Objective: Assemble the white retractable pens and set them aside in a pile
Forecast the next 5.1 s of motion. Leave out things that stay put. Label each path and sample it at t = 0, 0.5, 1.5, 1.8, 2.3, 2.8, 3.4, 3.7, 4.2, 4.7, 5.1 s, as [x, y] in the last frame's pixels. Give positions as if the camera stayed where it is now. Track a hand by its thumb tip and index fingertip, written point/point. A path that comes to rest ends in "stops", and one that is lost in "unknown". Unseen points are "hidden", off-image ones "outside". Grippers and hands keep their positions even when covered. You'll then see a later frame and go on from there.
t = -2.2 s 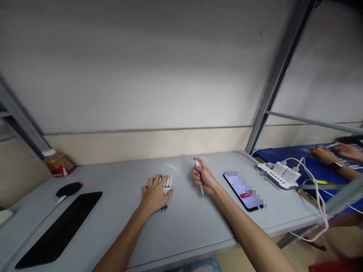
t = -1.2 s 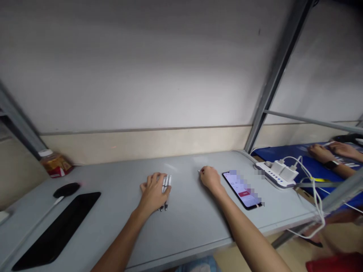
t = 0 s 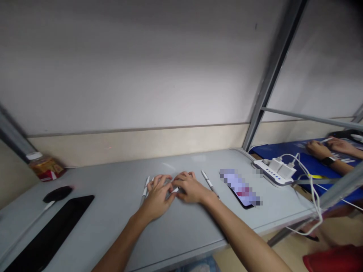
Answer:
white retractable pen: [174, 190] [173, 186] [172, 183] [173, 184] [174, 182] [173, 183] [179, 175] [185, 166] [180, 172] [173, 180] [173, 181]
left hand: [173, 192]/[171, 194] [170, 186]/[172, 190] [169, 185]/[172, 185] [168, 184]/[170, 188] [172, 185]/[172, 185] [170, 183]/[169, 188] [169, 183]/[175, 178] [166, 180]/[169, 178] [166, 180]/[171, 178] [170, 183]/[172, 185] [170, 185]/[171, 187]
right hand: [178, 193]/[173, 187] [174, 187]/[178, 196] [173, 185]/[173, 180] [176, 185]/[174, 182] [175, 183]/[174, 181] [176, 183]/[174, 182] [183, 176]/[179, 174] [185, 169]/[183, 167] [185, 173]/[180, 172] [177, 181]/[172, 178] [175, 182]/[173, 182]

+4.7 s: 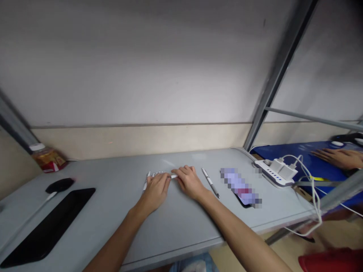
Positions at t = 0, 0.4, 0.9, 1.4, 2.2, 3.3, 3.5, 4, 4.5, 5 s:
white retractable pen: [174, 176] [174, 177] [175, 178] [174, 177] [176, 178] [173, 181] [176, 181] [199, 171] stops
left hand: [170, 180]/[172, 181] [171, 181]/[171, 183] [170, 180]/[171, 184] [171, 179]/[173, 178] [171, 180]/[172, 181] [160, 183]/[166, 187] [163, 182]/[168, 186] [170, 182]/[175, 178] [164, 179]/[165, 179] [164, 180]/[163, 179]
right hand: [178, 177]/[172, 175] [176, 179]/[174, 178] [177, 180]/[174, 177] [176, 179]/[175, 179] [176, 182]/[174, 177] [177, 178]/[179, 186] [178, 176]/[184, 187] [198, 155]/[195, 157] [199, 156]/[198, 153] [198, 156]/[198, 157]

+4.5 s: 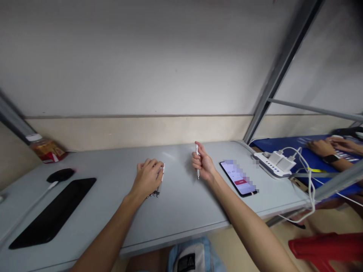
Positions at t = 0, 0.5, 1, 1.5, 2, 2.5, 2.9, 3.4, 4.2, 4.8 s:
white retractable pen: [197, 162] [198, 162] [197, 160] [203, 169] [205, 171] [205, 171] [205, 171] hidden hidden hidden
white retractable pen: [162, 175] [162, 175] [162, 175] [162, 175] [162, 175] [169, 176] [174, 167] [175, 165] [173, 163] [175, 166]
left hand: [163, 169]/[164, 169] [163, 171]/[162, 170] [162, 171]/[161, 172] [162, 172]/[161, 172] [163, 174]/[159, 175] [170, 179]/[164, 182] [168, 169]/[169, 170] [165, 168]/[167, 171] [162, 166]/[163, 172] [166, 168]/[166, 169]
right hand: [198, 147]/[197, 145] [197, 147]/[197, 148] [194, 155]/[193, 153] [201, 165]/[200, 162] [202, 155]/[203, 153] [182, 171]/[177, 164] [177, 167]/[178, 171] [182, 160]/[182, 173] [181, 163]/[180, 167] [182, 162]/[183, 168]

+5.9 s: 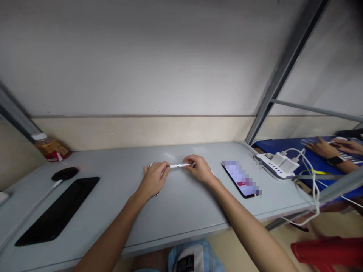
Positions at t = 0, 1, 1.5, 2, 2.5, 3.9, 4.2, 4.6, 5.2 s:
white retractable pen: [179, 165] [178, 165] [178, 166] [176, 165] [177, 164] [177, 166] [176, 168] [185, 161] [200, 163]
right hand: [186, 167]/[184, 164] [190, 165]/[184, 163] [185, 162]/[183, 166] [185, 164]/[185, 168] [184, 165]/[185, 166] [183, 169]/[183, 165] [184, 167]/[183, 169] [190, 155]/[188, 160] [200, 148]/[198, 145]

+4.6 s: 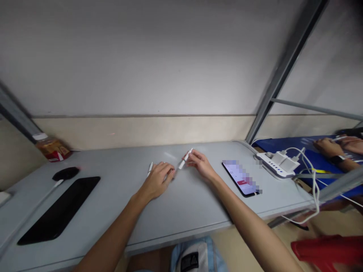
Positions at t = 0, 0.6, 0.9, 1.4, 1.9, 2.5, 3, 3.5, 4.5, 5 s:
white retractable pen: [185, 159] [201, 161] [201, 162] [200, 163] [205, 171] [206, 174] [208, 173] [207, 172] hidden hidden
white retractable pen: hidden [163, 175] [163, 175] [163, 175] [163, 175] [165, 176] [165, 176] [168, 175] [178, 163] [176, 165]
left hand: [173, 171]/[173, 174] [165, 168]/[165, 168] [163, 169]/[163, 169] [165, 171]/[161, 173] [168, 173]/[163, 175] [168, 172]/[163, 174] [169, 172]/[163, 173] [170, 176]/[163, 181] [167, 166]/[168, 168] [166, 166]/[165, 172]
right hand: [190, 154]/[188, 158] [200, 147]/[198, 144] [200, 147]/[198, 145] [195, 152]/[194, 151] [199, 163]/[198, 160] [199, 166]/[199, 159] [201, 164]/[200, 159] [202, 151]/[201, 150] [185, 156]/[185, 169] [183, 162]/[185, 172]

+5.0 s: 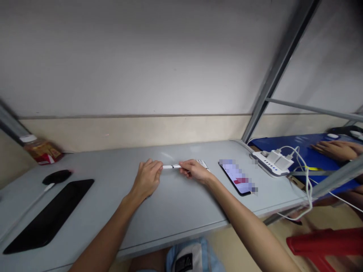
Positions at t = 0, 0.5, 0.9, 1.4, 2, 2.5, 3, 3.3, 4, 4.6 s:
white retractable pen: [172, 167] [173, 166] [174, 165] [174, 166] [178, 167] [181, 162] [176, 165] stops
left hand: [162, 168]/[162, 174] [163, 168]/[163, 173] [165, 169]/[165, 169] [164, 169]/[164, 173] [166, 171]/[170, 169] [163, 169]/[167, 168] [164, 169]/[168, 169] [165, 170]/[165, 171] stops
right hand: [179, 163]/[182, 174] [179, 165]/[179, 167] [180, 165]/[179, 163] [179, 167]/[177, 169] [185, 169]/[181, 167] [190, 162]/[186, 160] [183, 166]/[179, 163] [182, 167]/[178, 164] [179, 165]/[178, 170] [180, 168]/[180, 165]

